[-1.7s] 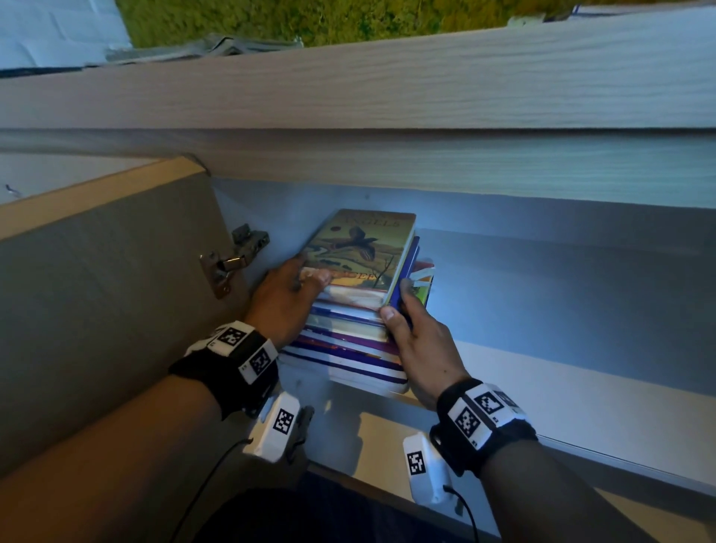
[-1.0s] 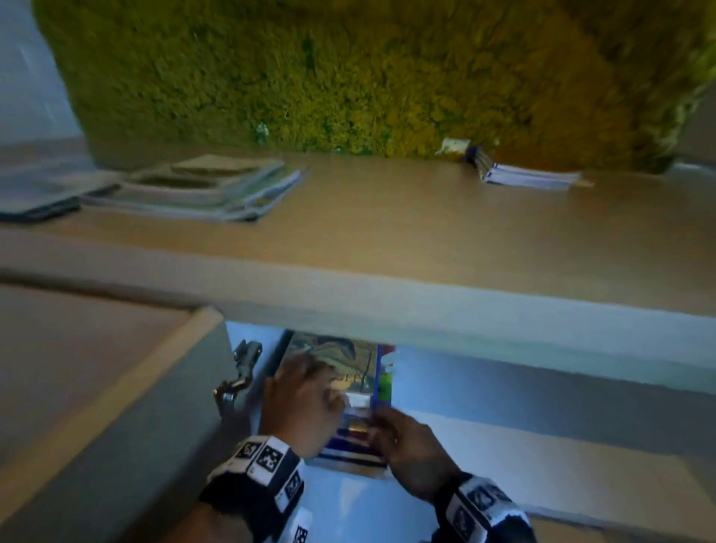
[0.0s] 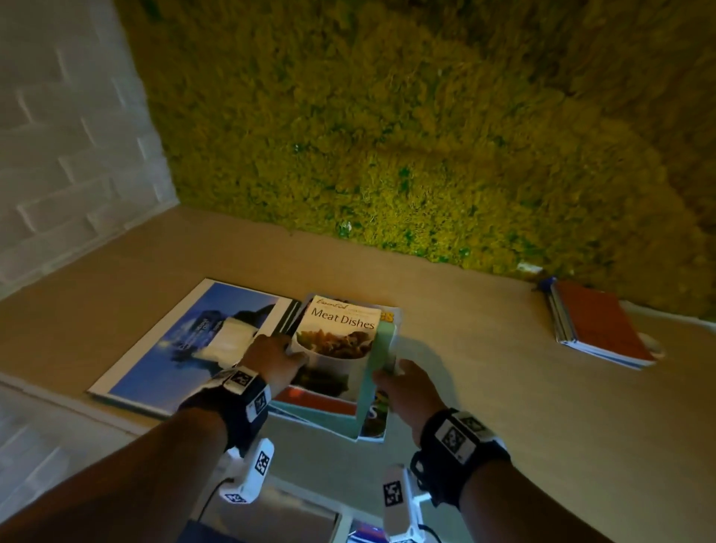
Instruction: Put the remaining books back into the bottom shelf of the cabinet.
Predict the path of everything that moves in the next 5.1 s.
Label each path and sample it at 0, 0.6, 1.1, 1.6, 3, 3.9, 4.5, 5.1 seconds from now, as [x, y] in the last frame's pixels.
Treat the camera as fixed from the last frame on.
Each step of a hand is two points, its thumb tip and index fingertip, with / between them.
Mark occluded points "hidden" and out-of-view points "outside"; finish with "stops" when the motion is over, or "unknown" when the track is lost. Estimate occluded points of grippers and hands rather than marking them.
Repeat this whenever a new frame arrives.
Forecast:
Meat Dishes cookbook and magazine stack: [336, 360] [365, 381] [398, 320] [402, 333] outside [492, 528] [487, 525] outside
left hand: [307, 353]/[297, 356] [336, 364]/[326, 367] [358, 349]/[353, 315] [357, 352]/[350, 330] outside outside/[491, 541] outside outside
right hand: [373, 372]/[375, 374] [384, 376]/[400, 378] [425, 350]/[445, 326] [431, 375]/[433, 354] outside [514, 538]/[534, 527] outside/[519, 529] outside

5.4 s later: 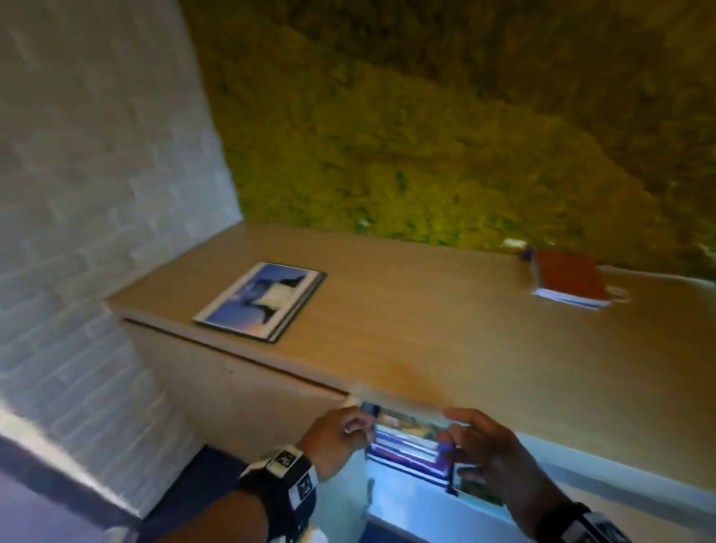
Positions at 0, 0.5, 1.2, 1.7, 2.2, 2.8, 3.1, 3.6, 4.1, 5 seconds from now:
stack of blue-covered folders: [261, 300] [263, 307] [291, 318] [437, 300] [470, 325] outside outside outside [589, 490] [631, 515]
left hand: [374, 444]/[375, 439] [229, 313]/[218, 306] [255, 322]/[253, 320] [376, 328]/[377, 304] [413, 346]/[412, 330] outside outside outside/[567, 517] [580, 529]/[569, 482] outside/[600, 507]
right hand: [445, 444]/[440, 429] [291, 319]/[304, 317] [318, 311]/[326, 319] [483, 340]/[485, 325] [523, 375]/[523, 365] outside outside outside [642, 503]/[643, 499] [631, 524]/[643, 511]

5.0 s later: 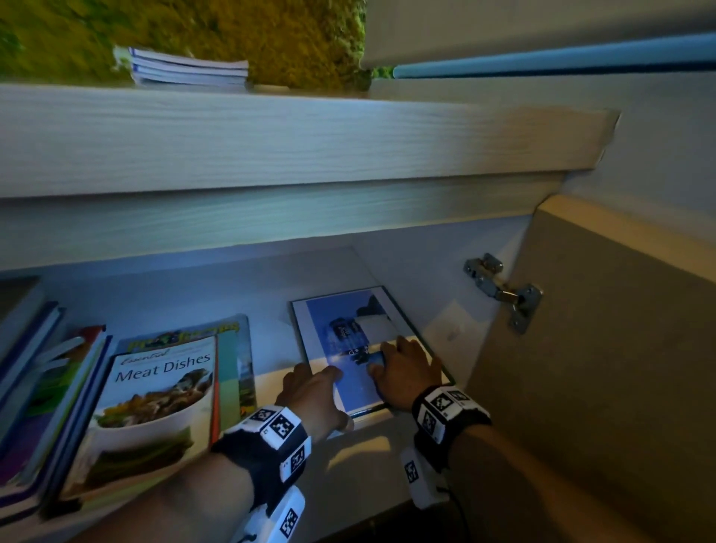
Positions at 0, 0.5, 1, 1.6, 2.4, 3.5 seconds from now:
stack of blue-covered folders: [358, 345] [335, 326] stops
stack of red-covered notebooks: [188, 69] [188, 69] [188, 69] [200, 69] [166, 9] [295, 393]
right hand: [372, 366]/[383, 347] [330, 409]/[324, 407] outside [228, 51]/[257, 78] [186, 12]/[207, 4] [329, 392]/[373, 366]

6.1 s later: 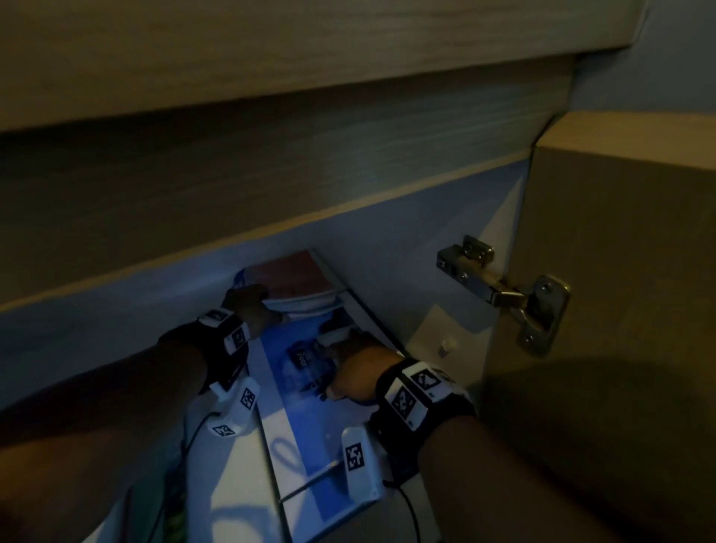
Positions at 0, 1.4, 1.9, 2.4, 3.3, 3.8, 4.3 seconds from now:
stack of blue-covered folders: [313, 403] [345, 418] [329, 424] [326, 419] [314, 418] stops
left hand: [296, 309]/[273, 307] [288, 379]/[287, 339] [266, 346]/[253, 367] [231, 310]/[209, 349] [267, 332]/[253, 297] unknown
right hand: [328, 379]/[336, 355] outside/[305, 469] [306, 388]/[318, 354] [324, 359]/[331, 351] [326, 330]/[333, 312] unknown

